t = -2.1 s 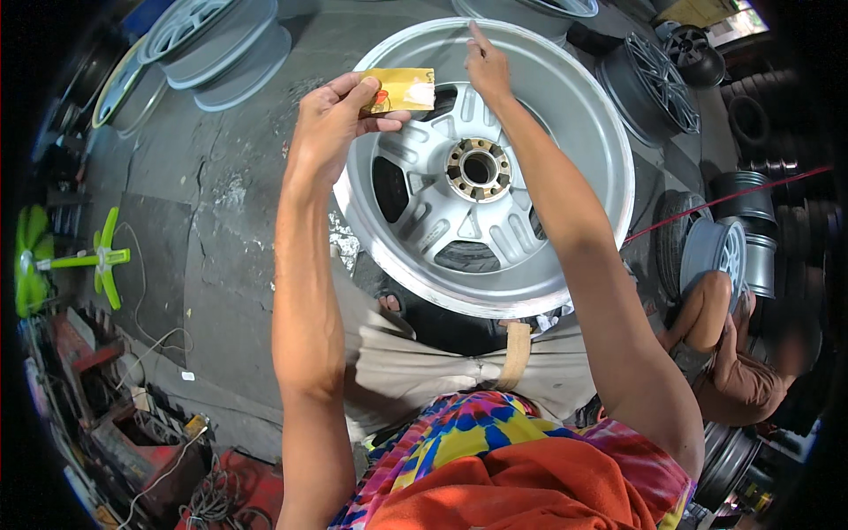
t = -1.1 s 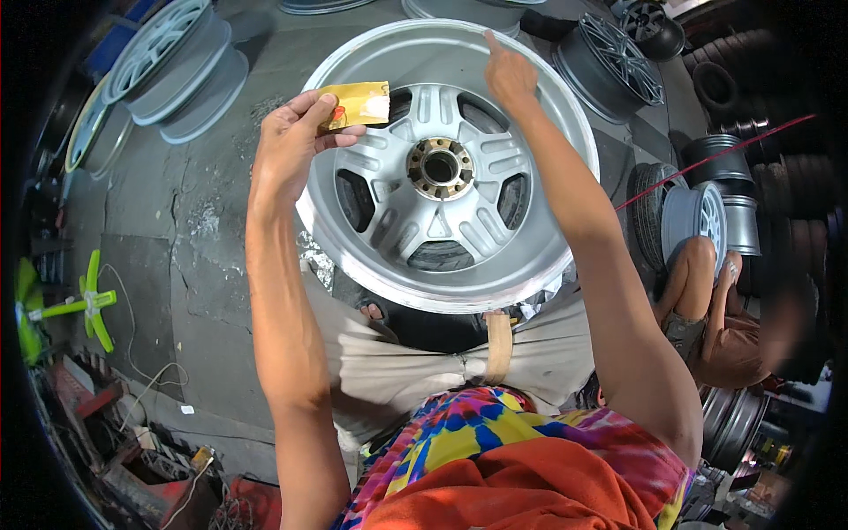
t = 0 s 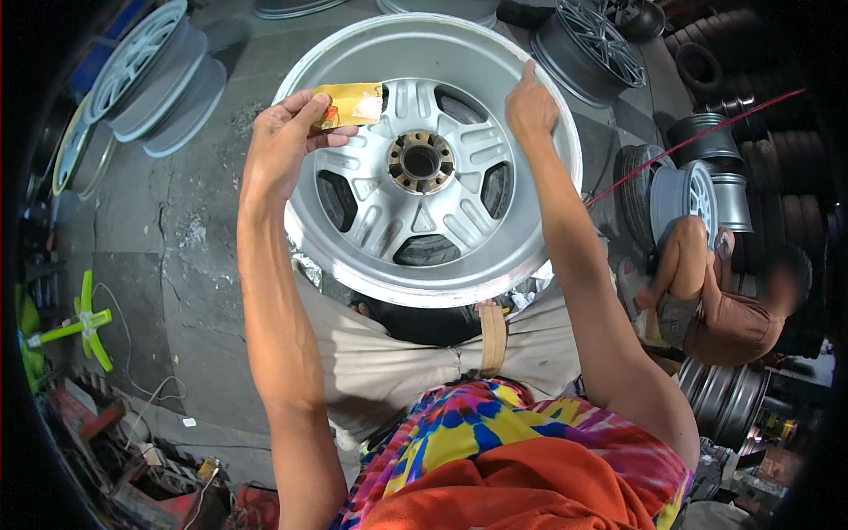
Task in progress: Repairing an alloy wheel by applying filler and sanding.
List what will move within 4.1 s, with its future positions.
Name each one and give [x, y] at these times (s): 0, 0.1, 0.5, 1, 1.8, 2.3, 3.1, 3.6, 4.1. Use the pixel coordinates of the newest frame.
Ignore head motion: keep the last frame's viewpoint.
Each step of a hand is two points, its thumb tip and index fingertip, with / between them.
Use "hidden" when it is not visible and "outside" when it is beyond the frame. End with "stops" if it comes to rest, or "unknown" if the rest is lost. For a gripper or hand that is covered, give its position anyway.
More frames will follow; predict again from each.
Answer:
yellow card with filler: [348, 103] [351, 105] [349, 104] [341, 103] [324, 104] [294, 109] [233, 97] stops
left hand: [328, 94]/[339, 94] [331, 94]/[342, 94] [326, 93]/[339, 93] [317, 93]/[330, 95] [301, 96]/[313, 96] [272, 100]/[285, 98] [210, 111]/[222, 104] [215, 108]/[228, 99] [215, 106]/[227, 98]
right hand: [520, 89]/[534, 64] [517, 90]/[533, 64] [488, 67]/[494, 43] [404, 41]/[402, 20] [388, 54]/[367, 29] [374, 63]/[345, 55] [335, 76]/[322, 61] [320, 96]/[302, 82] [317, 138]/[287, 132]

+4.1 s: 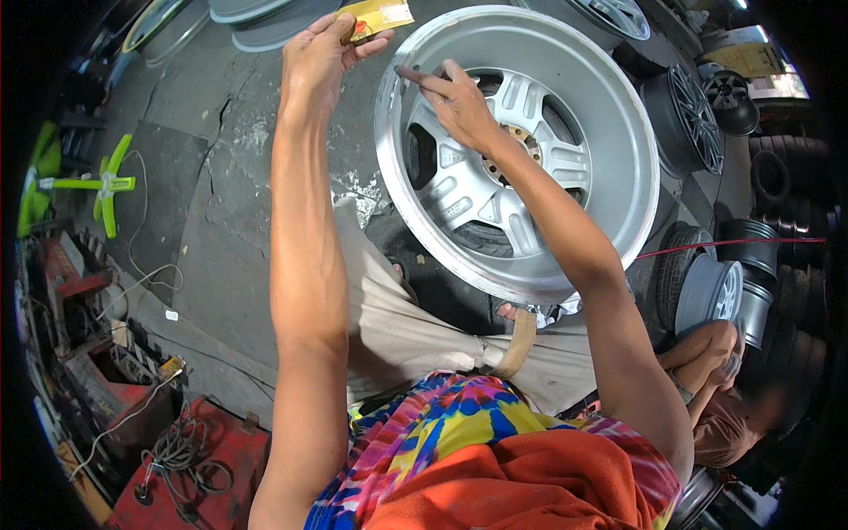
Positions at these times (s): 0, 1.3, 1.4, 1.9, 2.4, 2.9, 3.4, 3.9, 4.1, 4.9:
yellow card with filler: [376, 16] [403, 46] [411, 50] [369, 22] [374, 25] [382, 25] [380, 28] [386, 28] stops
left hand: [353, 14]/[364, 13] [388, 29]/[396, 33] [395, 32]/[403, 36] [347, 19]/[354, 21] [349, 20]/[357, 21] [355, 20]/[365, 21] [356, 20]/[363, 21] [361, 20]/[371, 21] [360, 19]/[369, 21] [366, 16]/[370, 17]
right hand: [431, 91]/[406, 72] [475, 63]/[441, 46] [472, 61]/[432, 47] [463, 74]/[444, 54] [435, 87]/[412, 69] [445, 72]/[423, 56] [468, 53]/[445, 30] [463, 50]/[453, 30] [447, 59]/[433, 43] [459, 51]/[444, 34]

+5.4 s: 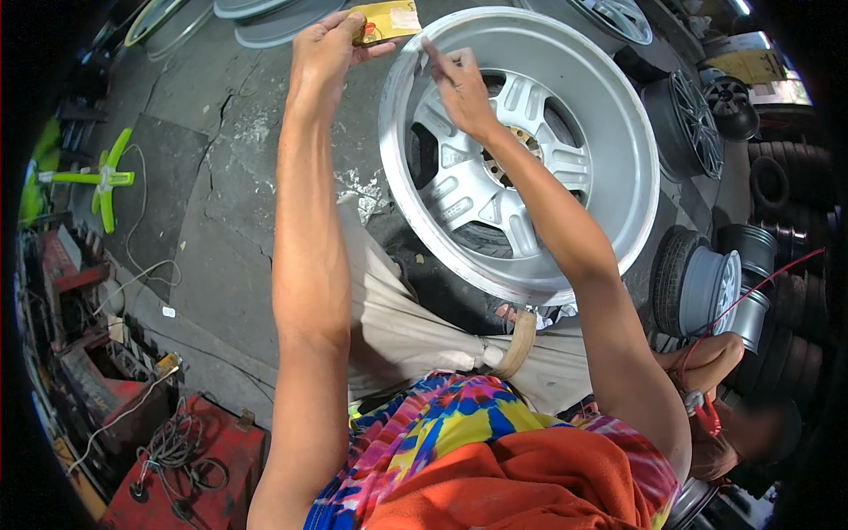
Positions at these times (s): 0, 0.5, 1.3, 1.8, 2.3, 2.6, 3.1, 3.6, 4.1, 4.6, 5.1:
yellow card with filler: [387, 20] [388, 20] [384, 24] [416, 50] [345, 18] [350, 19] [357, 19] [361, 23] [395, 8] [568, 128] [621, 342]
left hand: [359, 13]/[367, 15] [359, 14]/[366, 15] [361, 13]/[370, 14] [400, 34]/[408, 39] [318, 17]/[324, 17] [320, 18]/[324, 19] [327, 16]/[330, 16] [331, 15]/[336, 16] outside/[379, 2] [558, 110]/[558, 106] [631, 329]/[626, 317]
right hand: [433, 76]/[422, 48] [437, 81]/[413, 60] [444, 131]/[418, 118] [465, 78]/[431, 65] [435, 117]/[410, 95] [425, 130]/[398, 112] [442, 94]/[413, 75] [433, 90]/[411, 69] [554, 128]/[544, 93] [690, 322]/[708, 307] [643, 361]/[676, 343]

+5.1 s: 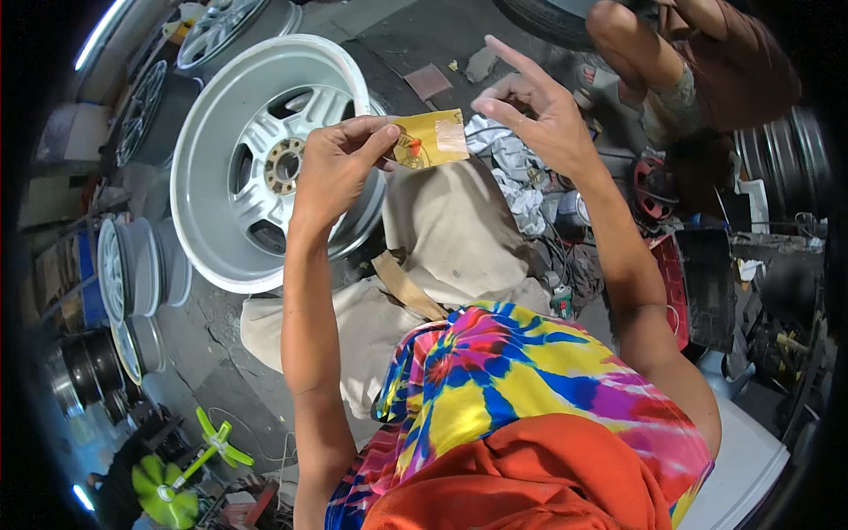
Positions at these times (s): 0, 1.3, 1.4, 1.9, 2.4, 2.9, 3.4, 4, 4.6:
stained white rag: [521, 201] [521, 201] [521, 201] [510, 206] [460, 180] [425, 177] [452, 177] [451, 181] [451, 194]
left hand: [398, 129]/[402, 125] [416, 182]/[424, 175] [419, 182]/[426, 176] [496, 225]/[493, 173] [474, 217]/[467, 212] [396, 182]/[421, 174] [442, 196]/[445, 199] [418, 176]/[430, 179] [409, 210]/[415, 208]
right hand: [487, 108]/[490, 47] [531, 209]/[542, 174] [531, 210]/[539, 172] [531, 224]/[510, 122] [478, 183]/[472, 79] [479, 224]/[450, 173] [452, 239]/[439, 212] [442, 240]/[429, 164] [432, 225]/[418, 254]

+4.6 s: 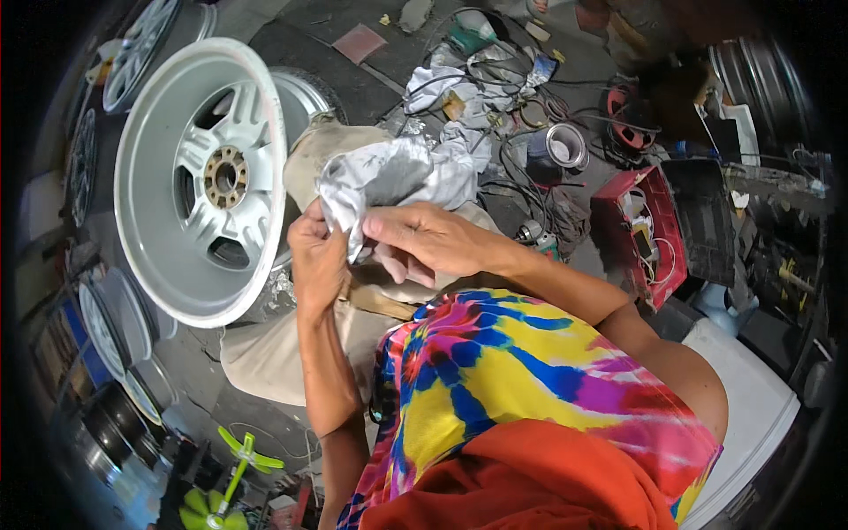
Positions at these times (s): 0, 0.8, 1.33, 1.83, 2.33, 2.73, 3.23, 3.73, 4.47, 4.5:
stained white rag: [391, 179] [419, 216] [413, 228] [381, 248] [380, 236] [397, 206] [415, 222] [407, 211] [409, 214] [412, 215]
small thin metal blade: hidden hidden hidden hidden hidden outside [163, 133] [131, 266] [186, 29] [193, 13]
left hand: [349, 208]/[355, 203] [416, 273]/[405, 292] [342, 260]/[359, 273] [310, 258]/[344, 256] [354, 223]/[379, 234] [384, 220]/[401, 234] [390, 213]/[413, 224] [388, 199]/[407, 209] stops
right hand: [372, 227]/[368, 259] [432, 264]/[423, 274] [504, 167]/[503, 164] [496, 181]/[493, 177] [564, 106]/[566, 105] outside [108, 73]/[101, 85] [121, 261]/[119, 261] [175, 22]/[171, 23] [184, 9]/[181, 9]

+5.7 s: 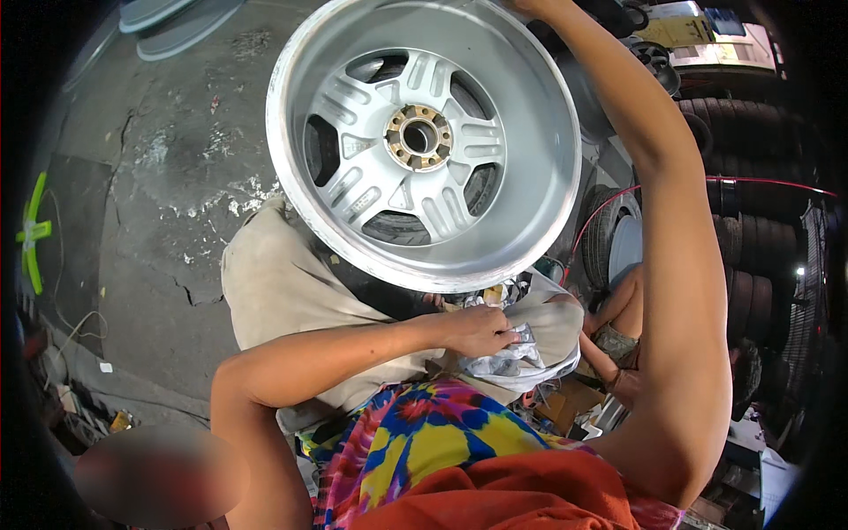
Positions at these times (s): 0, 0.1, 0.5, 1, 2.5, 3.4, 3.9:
stained white rag: [519, 358] [520, 358] [514, 357] [515, 359] [512, 367] [522, 355] [511, 384]
small thin metal blade: hidden hidden [540, 46] [580, 147] [386, 230] hidden hidden
left hand: [515, 340]/[497, 345] [516, 340]/[498, 345] [513, 339]/[495, 345] [514, 341]/[487, 344] [510, 351]/[484, 356] [519, 356]/[531, 342] [463, 423]/[480, 404]
right hand: outside outside [556, 43]/[555, 35] [598, 147]/[597, 144] [390, 236]/[395, 255] [551, 376]/[546, 374] [493, 427]/[501, 417]

